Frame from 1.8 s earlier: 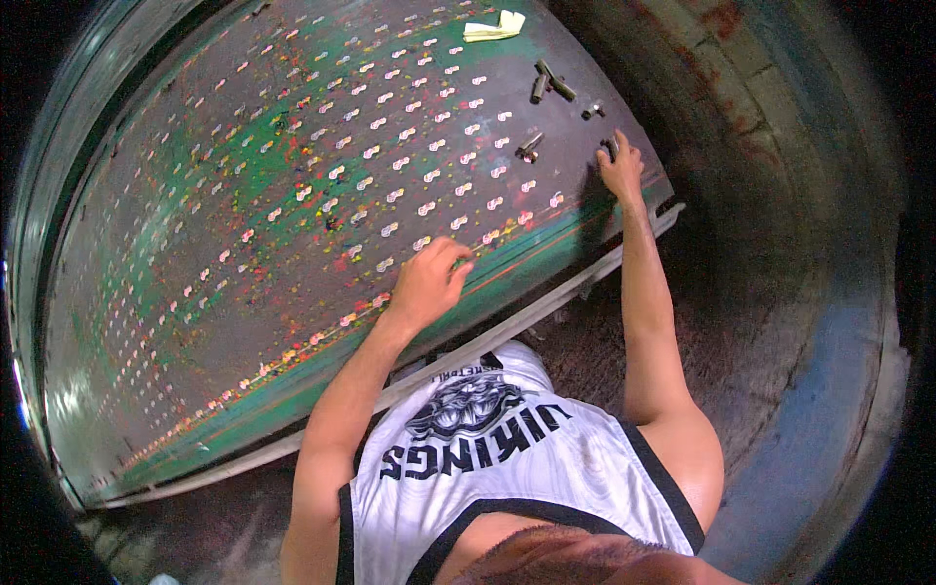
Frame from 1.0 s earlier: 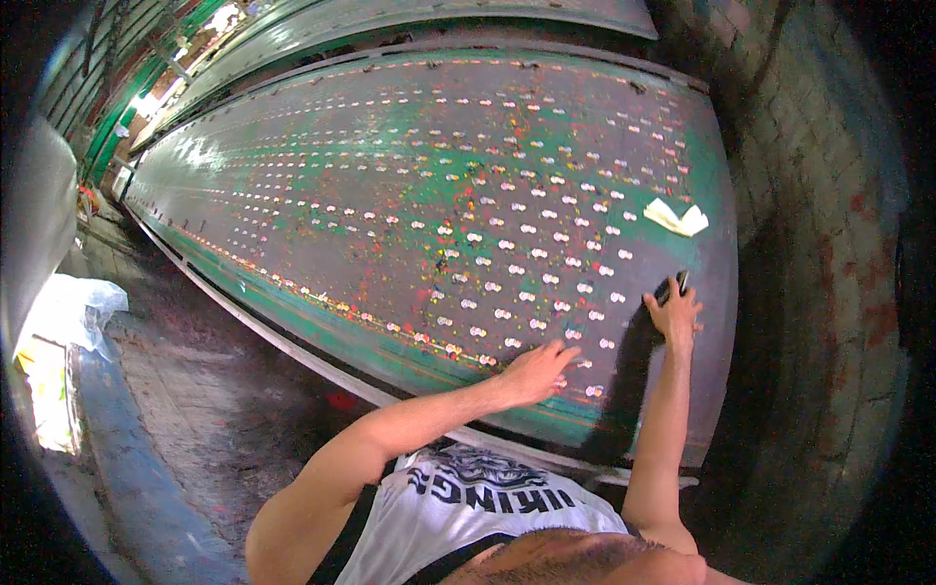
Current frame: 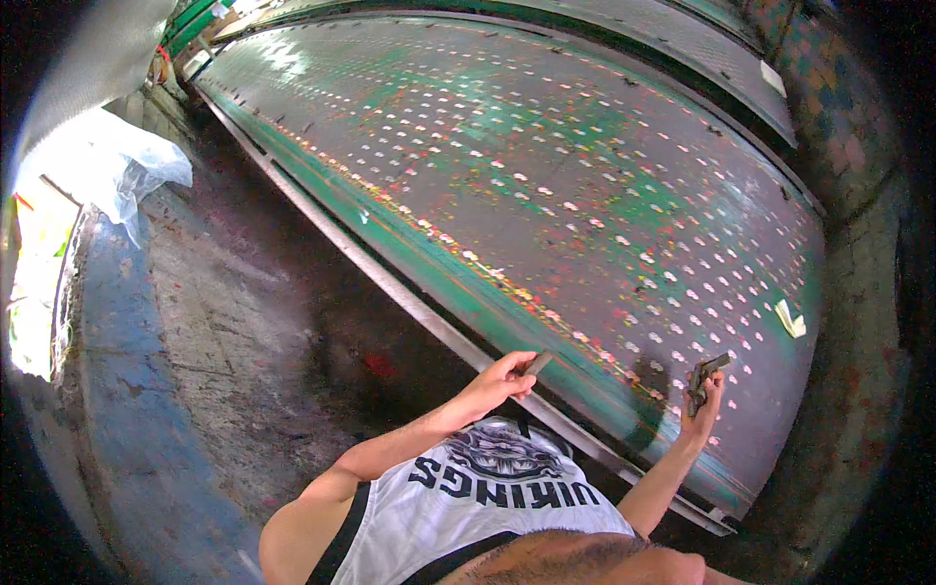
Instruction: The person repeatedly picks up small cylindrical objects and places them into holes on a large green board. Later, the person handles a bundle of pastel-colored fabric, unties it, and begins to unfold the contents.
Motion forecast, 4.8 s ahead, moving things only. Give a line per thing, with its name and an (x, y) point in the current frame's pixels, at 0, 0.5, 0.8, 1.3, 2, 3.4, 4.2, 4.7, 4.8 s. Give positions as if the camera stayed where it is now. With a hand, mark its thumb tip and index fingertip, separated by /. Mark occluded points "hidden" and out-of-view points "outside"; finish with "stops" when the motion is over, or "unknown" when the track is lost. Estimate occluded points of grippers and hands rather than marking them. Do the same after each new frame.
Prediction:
small metal cylinder stopper: (537, 364) (507, 305) (418, 227) (370, 175) (452, 209) (452, 209) (452, 209) hidden hidden
small bunch of metal stoppers: (703, 379) (620, 307) (549, 245) (418, 232) (418, 240) (667, 378) hidden hidden hidden
small metal cylinder stopper: hidden hidden hidden hidden hidden (544, 294) (588, 315) stops
small metal cylinder stopper: hidden hidden hidden hidden hidden hidden (762, 465) (744, 542) (744, 532)
left hand: (534, 379)/(538, 358) (491, 310)/(497, 299) (410, 230)/(412, 224) (371, 184)/(363, 165) (435, 236)/(450, 248) (544, 297)/(546, 281) (651, 356)/(654, 343) (742, 482)/(735, 479) (746, 477)/(736, 474)
right hand: (709, 378)/(713, 371) (636, 306)/(640, 285) (574, 249)/(572, 235) (442, 237)/(446, 230) (447, 245)/(456, 241) (648, 380)/(664, 369) (753, 461)/(775, 443) (755, 529)/(753, 529) (754, 520)/(752, 520)

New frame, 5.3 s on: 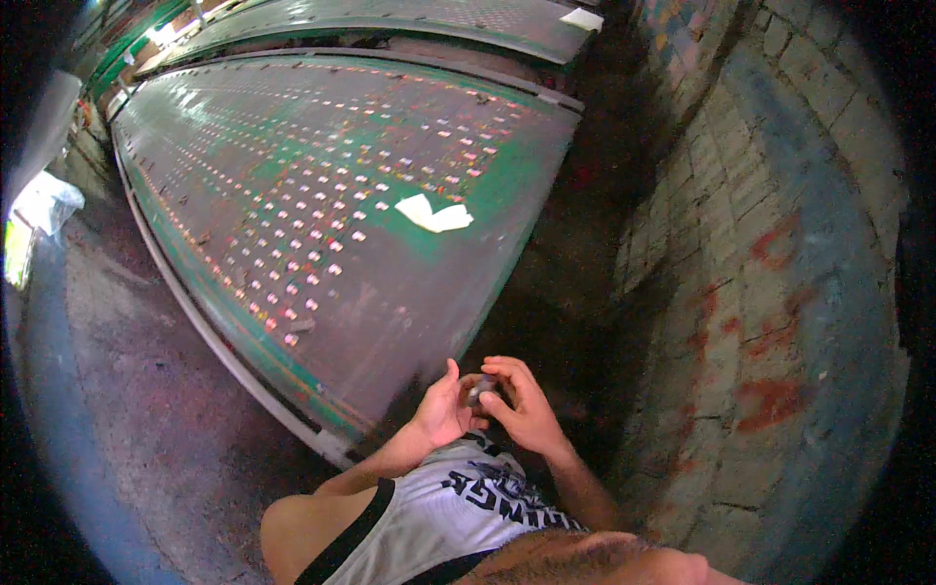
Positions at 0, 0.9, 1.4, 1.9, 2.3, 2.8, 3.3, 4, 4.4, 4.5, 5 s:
small metal cylinder stopper: (484, 389) (591, 191) (606, 110) (601, 54) (604, 41) (599, 38) (599, 21) (614, 13) (580, 11) (566, 9) outside
left hand: (459, 363)/(484, 382) (580, 183)/(584, 191) (609, 108)/(603, 110) (605, 52)/(599, 52) (611, 43)/(599, 41) (604, 35)/(594, 37) (604, 18)/(595, 19) (619, 15)/(611, 12) (585, 13)/(576, 10) (571, 10)/(562, 8) outside
right hand: (492, 388)/(493, 370) (605, 193)/(598, 185) (616, 116)/(608, 108) (610, 62)/(603, 54) (611, 43)/(601, 39) (604, 38)/(598, 39) (602, 23)/(598, 22) (615, 16)/(611, 15) (610, 16)/(606, 16) (610, 16)/(606, 16) (597, 3)/(594, 3)

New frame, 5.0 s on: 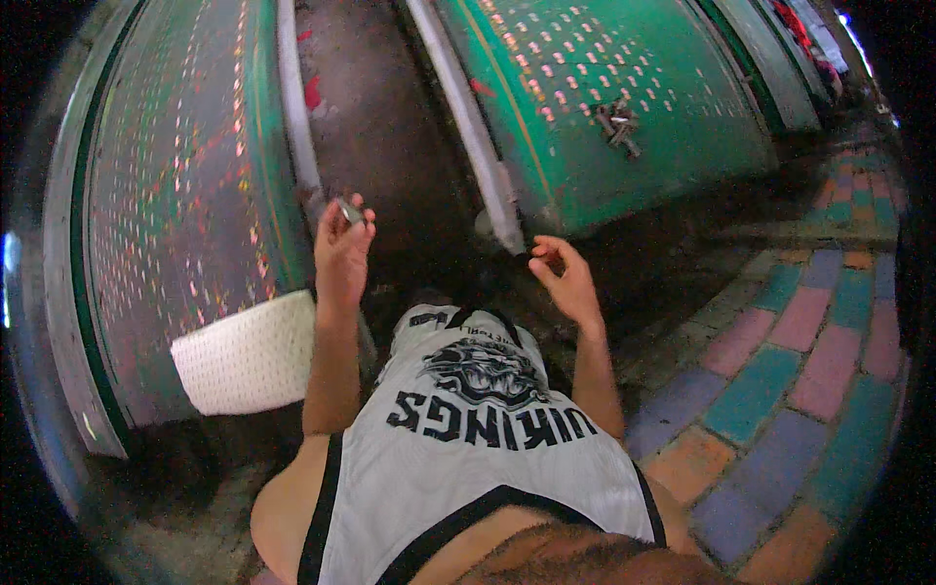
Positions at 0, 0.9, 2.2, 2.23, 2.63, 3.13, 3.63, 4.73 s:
small metal cylinder stopper: (350, 214) (382, 65) hidden hidden hidden hidden hidden hidden
handful of metal stoppers: (616, 126) (615, 130) (620, 163) (615, 165) (620, 192) (578, 171) (422, 176) (228, 121)
small metal cylinder stopper: hidden hidden (633, 140) (633, 140) (622, 150) (516, 114) (323, 228) (227, 261)
left hand: (357, 224)/(341, 200) (392, 64)/(395, 56) (549, 140)/(549, 129) (549, 137)/(549, 126) (609, 158)/(617, 150) (516, 120)/(516, 136) (323, 239)/(345, 228) (232, 264)/(241, 261)
right hand: (534, 262)/(541, 239) (607, 149)/(609, 117) (636, 168)/(629, 150) (634, 173)/(627, 153) (643, 206)/(639, 183) (618, 177)/(598, 167) (440, 141)/(420, 168) (221, 102)/(215, 123)

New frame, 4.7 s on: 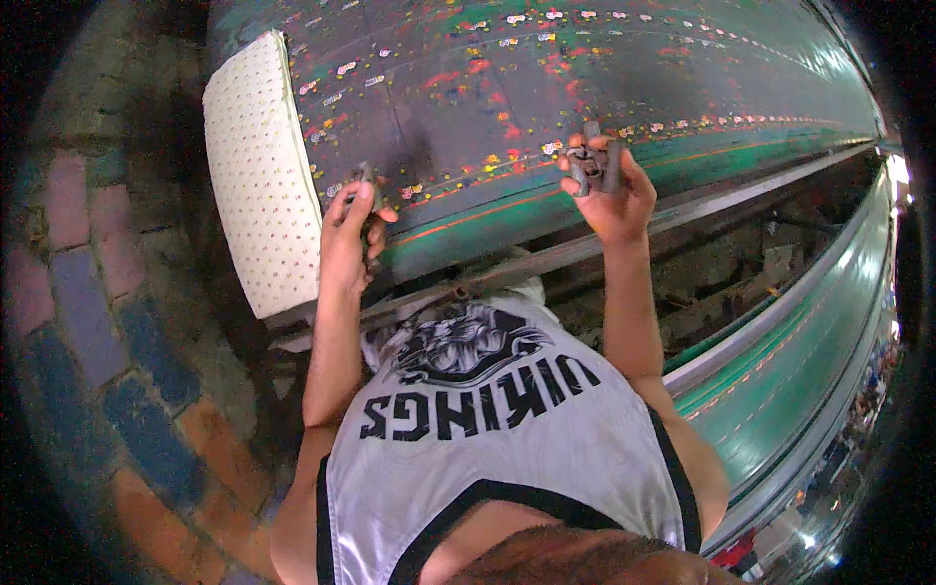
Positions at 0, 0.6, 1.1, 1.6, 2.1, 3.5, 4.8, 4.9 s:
handful of metal stoppers: (594, 164) (654, 151) (749, 114) (718, 103) (778, 120) (811, 112) (847, 152) (846, 151)
small metal cylinder stopper: (361, 186) (389, 186) (586, 115) (596, 127) (567, 120) stops
small metal cylinder stopper: hidden hidden hidden hidden (719, 103) (795, 103) stops
small metal cylinder stopper: hidden hidden hidden hidden hidden (777, 91) (818, 113) (818, 113)
left hand: (362, 184)/(374, 184) (406, 191)/(408, 196) (624, 122)/(606, 111) (658, 154)/(644, 134) (730, 125)/(715, 114) (785, 102)/(787, 81) (841, 133)/(837, 121) (846, 142)/(839, 144)
right hand: (630, 155)/(596, 141) (674, 131)/(652, 124) (731, 111)/(735, 104) (715, 97)/(713, 94) (778, 111)/(771, 112) (808, 114)/(807, 109) (847, 152)/(845, 147) (846, 151)/(844, 145)

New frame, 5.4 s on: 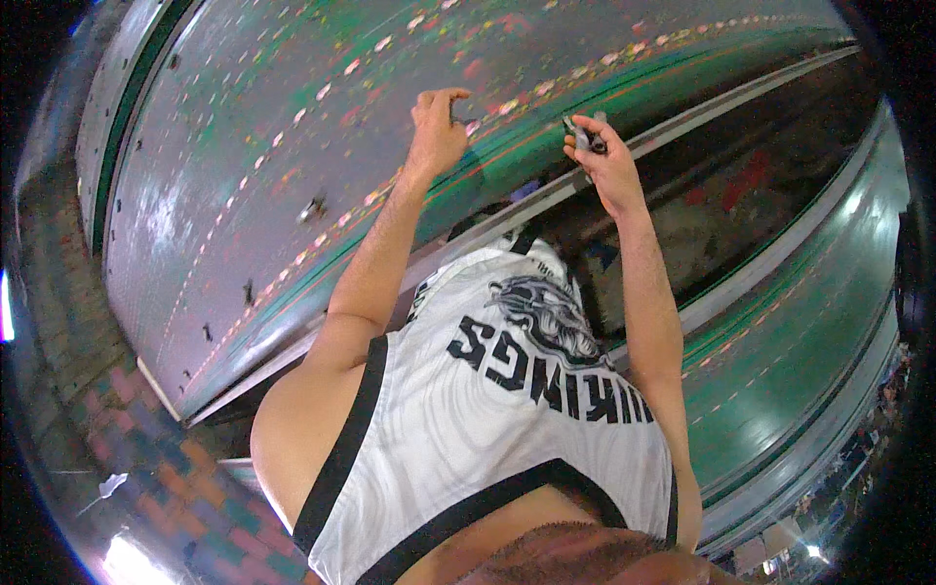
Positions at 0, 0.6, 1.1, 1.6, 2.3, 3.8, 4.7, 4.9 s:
handful of metal stoppers: (588, 137) (639, 34) hidden hidden hidden hidden hidden hidden
small metal cylinder stopper: hidden (589, 74) (626, 35) (626, 35) hidden hidden hidden hidden
small metal cylinder stopper: hidden hidden (738, 61) (738, 12) hidden hidden hidden hidden
left hand: (458, 124)/(462, 93) (596, 88)/(585, 48) (740, 71)/(739, 49) (741, 20)/(730, 1) unknown
right hand: (575, 150)/(574, 121) (638, 36)/(632, 20) (742, 70)/(740, 43) (802, 74)/(794, 68) unknown

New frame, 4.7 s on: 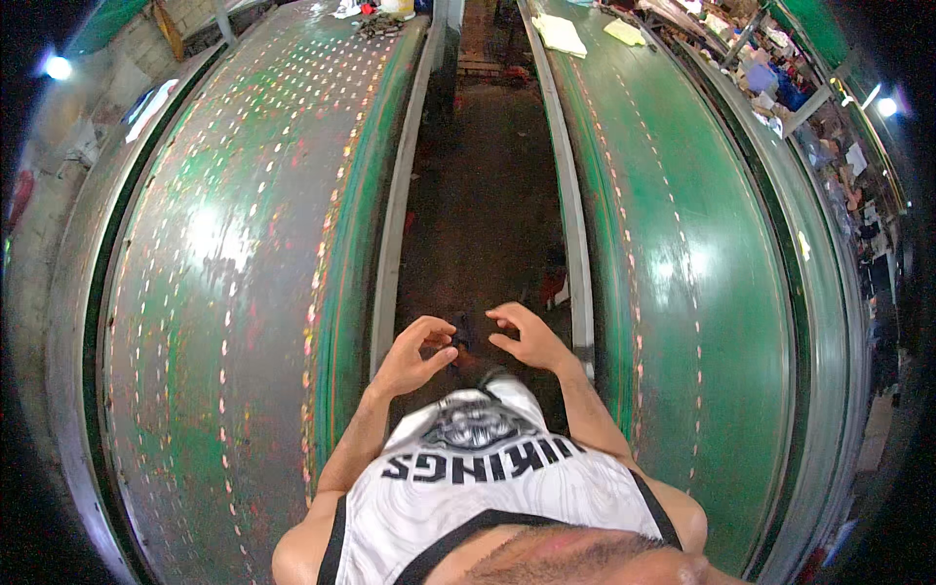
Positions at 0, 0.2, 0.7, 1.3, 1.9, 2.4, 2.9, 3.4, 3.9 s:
left hand: (455, 351)/(453, 331) (474, 253)/(469, 243) (422, 112)/(422, 112) (406, 74)/(396, 75) (417, 44)/(404, 46) (409, 33)/(398, 31) (405, 33)/(396, 30) (388, 40)/(373, 33) (376, 39)/(354, 31)
right hand: (495, 339)/(494, 316) (500, 246)/(498, 230) (471, 119)/(464, 115) (431, 41)/(425, 39) (388, 39)/(367, 31) (390, 39)/(369, 35) (387, 40)/(370, 36) (385, 38)/(371, 33) (372, 21)/(367, 22)

